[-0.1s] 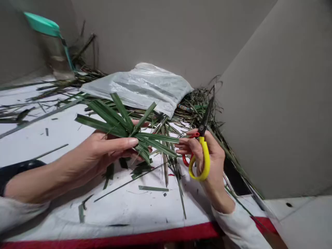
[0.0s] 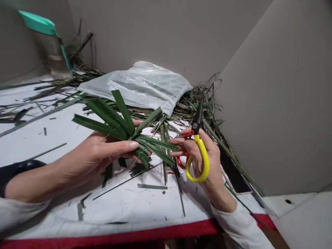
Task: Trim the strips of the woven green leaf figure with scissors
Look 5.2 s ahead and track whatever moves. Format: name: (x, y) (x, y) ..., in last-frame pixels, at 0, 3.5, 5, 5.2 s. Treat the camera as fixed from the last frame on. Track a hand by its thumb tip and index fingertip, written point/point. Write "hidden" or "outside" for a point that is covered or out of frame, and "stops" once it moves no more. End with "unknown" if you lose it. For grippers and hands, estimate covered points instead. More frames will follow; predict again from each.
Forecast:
woven green leaf figure: (131, 137) (151, 138) (106, 102) (108, 104)
yellow and red handled scissors: (196, 142) (196, 144) (173, 159) (171, 163)
left hand: (143, 142)/(146, 123) (160, 152)/(158, 168) (115, 108)/(125, 111) (116, 112)/(127, 115)
right hand: (182, 138)/(184, 136) (179, 153)/(182, 137) (161, 171)/(161, 155) (157, 176)/(158, 155)

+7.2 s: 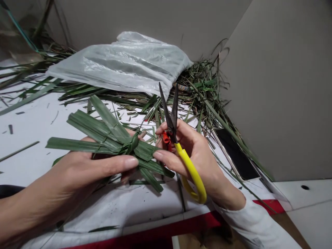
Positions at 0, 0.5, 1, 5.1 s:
woven green leaf figure: (130, 146) (130, 147) (128, 143) (84, 110)
yellow and red handled scissors: (177, 147) (180, 147) (178, 144) (164, 169)
left hand: (137, 159)/(136, 148) (130, 162)/(128, 156) (133, 157)/(125, 172) (103, 130)/(98, 133)
right hand: (147, 158)/(159, 135) (151, 156)/(163, 134) (148, 158)/(163, 132) (146, 166)/(162, 172)

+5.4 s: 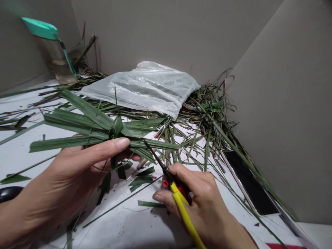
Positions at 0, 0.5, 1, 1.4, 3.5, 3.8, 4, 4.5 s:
woven green leaf figure: (116, 131) (115, 131) (119, 132) (120, 132) hidden (169, 145) (159, 158) (139, 177)
yellow and red handled scissors: (175, 190) (174, 190) (174, 192) (174, 192) (237, 157) (215, 135) (204, 143) (179, 152)
left hand: (123, 153)/(118, 148) (129, 146)/(114, 153) (122, 158)/(120, 150) (131, 148)/(124, 151) unknown
right hand: (155, 193)/(169, 190) (152, 197)/(169, 192) (154, 192)/(174, 199) (155, 190)/(173, 198) unknown

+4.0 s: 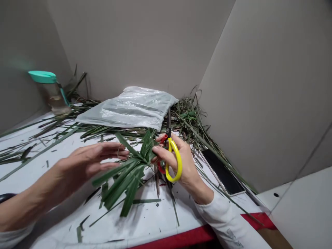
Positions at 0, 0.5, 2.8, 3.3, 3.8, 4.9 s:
woven green leaf figure: (141, 160) (130, 177) (156, 184) (115, 150) (110, 152) (111, 154)
yellow and red handled scissors: (169, 146) (157, 155) (172, 146) (161, 148) (151, 157) (153, 155)
left hand: (108, 150)/(120, 150) (130, 174)/(135, 165) (159, 184)/(151, 205) (126, 155)/(123, 164) (122, 155)/(122, 162) (123, 157)/(120, 164)
right hand: (151, 145)/(159, 141) (140, 163)/(147, 154) (162, 153)/(162, 145) (151, 145)/(153, 149) (132, 173)/(145, 156) (136, 168)/(149, 152)

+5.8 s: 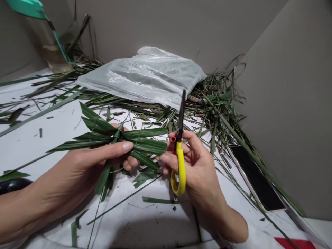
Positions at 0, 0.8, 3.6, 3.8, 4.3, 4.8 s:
woven green leaf figure: (117, 137) (115, 136) hidden (95, 121) (96, 121) (98, 123)
yellow and red handled scissors: (178, 147) (172, 152) (163, 178) stops
right hand: (155, 154)/(172, 138) (147, 166)/(166, 143) (146, 193)/(148, 171) (145, 189)/(147, 169) (141, 191)/(150, 178) (144, 186)/(148, 178)

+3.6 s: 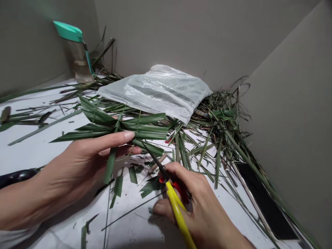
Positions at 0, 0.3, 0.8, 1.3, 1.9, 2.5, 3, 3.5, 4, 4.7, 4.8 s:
woven green leaf figure: hidden (118, 130) (117, 129) (119, 131) (120, 133) (121, 134) (120, 135) (121, 136) (120, 137) (122, 135) (122, 135)
yellow and red handled scissors: (170, 189) (171, 188) (170, 188) (170, 189) (172, 190) (174, 192) (172, 195) stops
right hand: (153, 202)/(156, 180) (154, 198)/(156, 178) (150, 200)/(158, 187) (152, 195)/(156, 187) (157, 192)/(168, 198) (157, 192)/(166, 194) (151, 199)/(166, 201) (151, 199)/(167, 201) (158, 192)/(165, 198) (155, 194)/(165, 200) (152, 198)/(168, 201)

